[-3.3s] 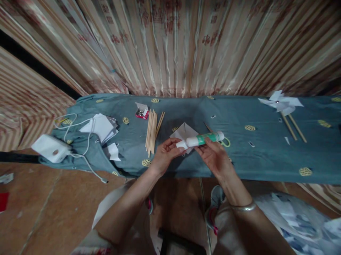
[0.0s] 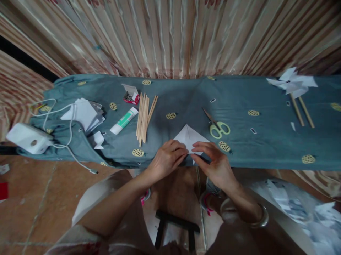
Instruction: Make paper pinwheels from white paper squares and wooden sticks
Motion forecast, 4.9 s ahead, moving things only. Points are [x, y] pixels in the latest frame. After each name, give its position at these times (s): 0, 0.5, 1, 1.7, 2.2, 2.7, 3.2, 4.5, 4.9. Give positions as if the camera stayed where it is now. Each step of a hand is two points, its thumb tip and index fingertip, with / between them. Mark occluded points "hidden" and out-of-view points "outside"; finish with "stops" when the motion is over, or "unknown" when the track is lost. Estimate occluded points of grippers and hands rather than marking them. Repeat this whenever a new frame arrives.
right hand: [194, 155]/[192, 154] [193, 151]/[193, 151] [195, 152]/[194, 152] [198, 151]/[190, 147] [198, 154]/[186, 147] [203, 148]/[194, 138] [203, 152]/[194, 143] [196, 151]/[194, 153] [194, 150]/[193, 152]

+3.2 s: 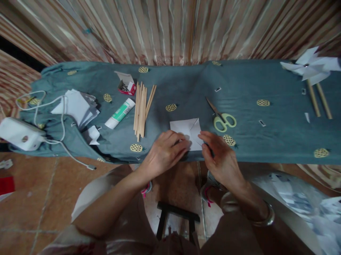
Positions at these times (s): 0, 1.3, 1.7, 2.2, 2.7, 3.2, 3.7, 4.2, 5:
left hand: [185, 149]/[188, 144] [188, 156]/[190, 153] [189, 157]/[193, 152] [189, 156]/[193, 152] [189, 156]/[192, 153] [189, 156]/[190, 155] [183, 149]/[185, 146] [190, 154]/[191, 151] [183, 154]/[183, 153]
right hand: [206, 146]/[197, 137] [199, 146]/[196, 148] [196, 145]/[195, 147] [195, 145]/[195, 146] [197, 146]/[190, 144] [193, 151]/[182, 140] [208, 141]/[200, 125] [207, 145]/[197, 133] [199, 152]/[194, 147]

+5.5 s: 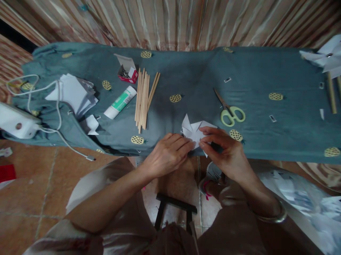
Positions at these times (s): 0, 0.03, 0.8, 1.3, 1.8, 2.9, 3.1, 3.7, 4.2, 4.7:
left hand: [187, 151]/[193, 146] [187, 151]/[194, 146] [193, 152]/[194, 149] [193, 152]/[194, 149] [193, 151]/[195, 148] [190, 147]/[193, 144] [186, 141]/[188, 138] [194, 148]/[194, 145] stops
right hand: [202, 144]/[201, 146] [202, 143]/[201, 146] [201, 142]/[200, 145] [201, 141]/[199, 145] [201, 141]/[197, 142] [212, 141]/[203, 129] [214, 138]/[208, 126] [213, 141]/[204, 135] [206, 142]/[196, 133] [206, 141]/[193, 133]

